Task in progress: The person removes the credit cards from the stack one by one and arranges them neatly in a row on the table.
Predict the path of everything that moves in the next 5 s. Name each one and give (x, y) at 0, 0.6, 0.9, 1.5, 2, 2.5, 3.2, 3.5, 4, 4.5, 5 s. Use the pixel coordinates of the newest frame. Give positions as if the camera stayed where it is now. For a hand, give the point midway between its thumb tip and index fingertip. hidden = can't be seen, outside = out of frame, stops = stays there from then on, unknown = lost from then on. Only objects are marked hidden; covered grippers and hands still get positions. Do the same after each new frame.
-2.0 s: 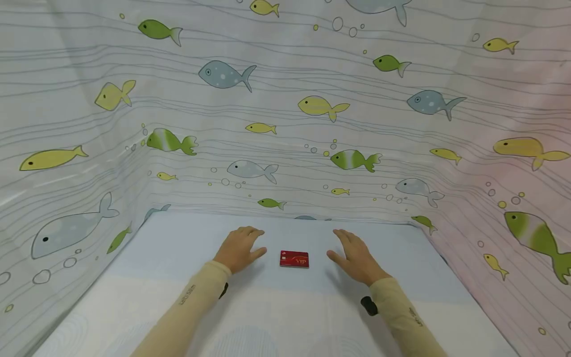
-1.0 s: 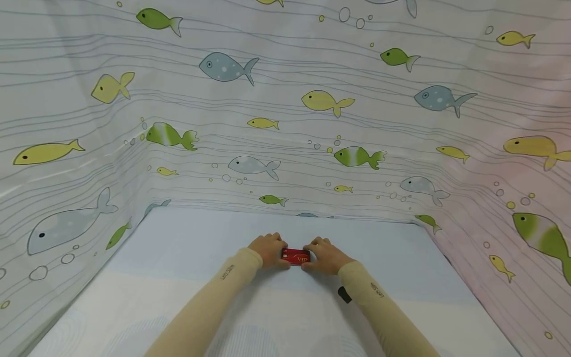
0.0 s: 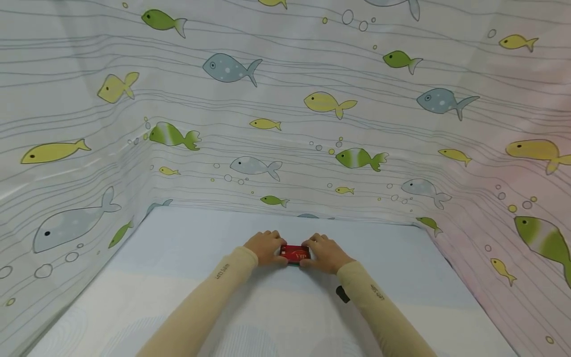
red VIP card: (294, 253) (275, 255) (257, 262) (214, 269) (198, 273) (197, 276) (197, 280) stops
left hand: (281, 255) (262, 258) (244, 263) (201, 270) (186, 275) (183, 278) (182, 280) (188, 276) (211, 267) (237, 262) (263, 257)
right hand: (296, 257) (278, 260) (261, 267) (217, 275) (203, 278) (199, 280) (200, 282) (201, 279) (216, 270) (250, 260) (283, 256)

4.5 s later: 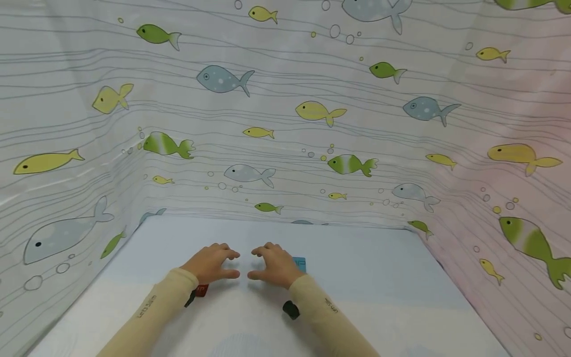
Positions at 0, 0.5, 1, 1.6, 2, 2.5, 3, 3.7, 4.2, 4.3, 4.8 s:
light blue VIP card: (299, 264) (299, 264) (290, 263) (292, 263) (292, 263) (292, 263) (293, 263) (280, 260) (259, 269) (255, 271) (236, 281)
left hand: (232, 268) (258, 263) (274, 265) (278, 266) (279, 266) (279, 266) (279, 265) (266, 262) (243, 270) (240, 273) (222, 283)
right hand: (244, 267) (277, 262) (294, 266) (293, 267) (293, 268) (293, 268) (294, 267) (282, 265) (261, 273) (257, 276) (238, 287)

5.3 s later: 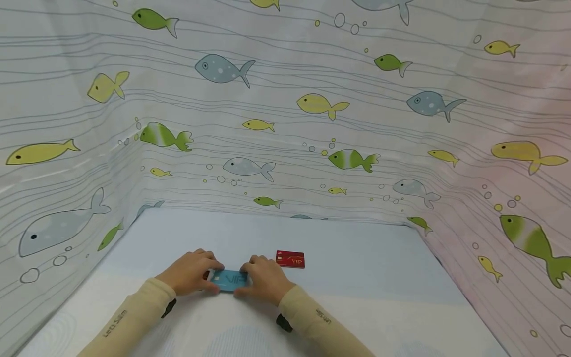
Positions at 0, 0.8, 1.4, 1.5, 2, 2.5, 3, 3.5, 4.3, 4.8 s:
light blue VIP card: (229, 281) (233, 285) (234, 288) (234, 288) (242, 286) stops
left hand: (215, 282) (216, 286) (215, 287) (215, 287) (223, 275) (237, 267) (255, 263) (271, 260) (278, 261) (279, 260)
right hand: (232, 286) (232, 288) (232, 289) (232, 289) (236, 280) (261, 268) (284, 265) (295, 264) stops

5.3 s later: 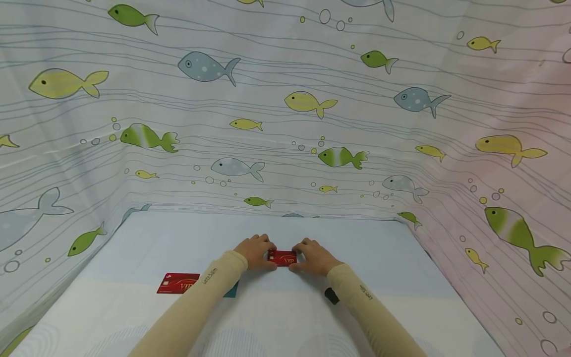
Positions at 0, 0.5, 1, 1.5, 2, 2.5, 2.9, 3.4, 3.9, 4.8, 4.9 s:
red VIP card: (283, 258) (283, 258) (283, 258) (282, 258) (273, 263) (268, 268) (265, 273) (260, 281) (258, 287) stops
left hand: (270, 261) (270, 261) (270, 260) (269, 261) (259, 266) (255, 272) (252, 276) (246, 284) (244, 290) stops
right hand: (286, 263) (286, 262) (286, 262) (285, 263) (276, 268) (272, 273) (270, 278) (264, 287) (260, 292) stops

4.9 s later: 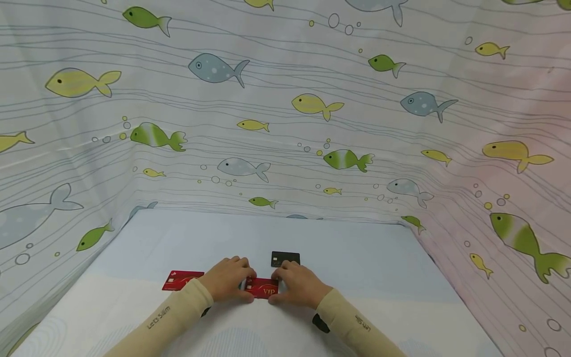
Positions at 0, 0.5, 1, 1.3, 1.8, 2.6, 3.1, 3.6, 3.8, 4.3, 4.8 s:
right hand: (264, 293) (265, 292) (265, 292) (265, 293) (265, 291) (292, 268) (288, 264) stops

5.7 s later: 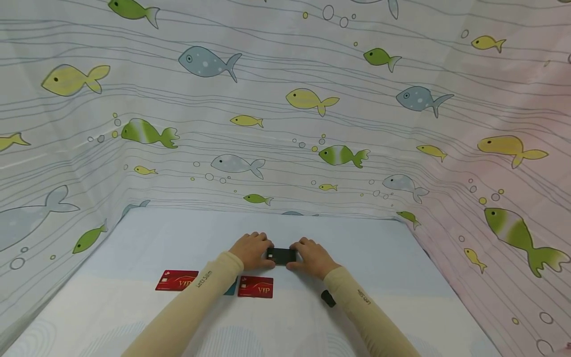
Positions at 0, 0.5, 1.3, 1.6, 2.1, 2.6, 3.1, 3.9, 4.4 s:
plain black chip card: (281, 256) (282, 255) (287, 264) (291, 274) (292, 285) stops
left hand: (267, 258) (268, 257) (273, 267) (276, 277) (277, 289) (277, 292) (277, 292) (278, 285) (270, 264)
right hand: (283, 260) (284, 260) (291, 269) (294, 277) (297, 290) (296, 292) (296, 293) (296, 291) (297, 272)

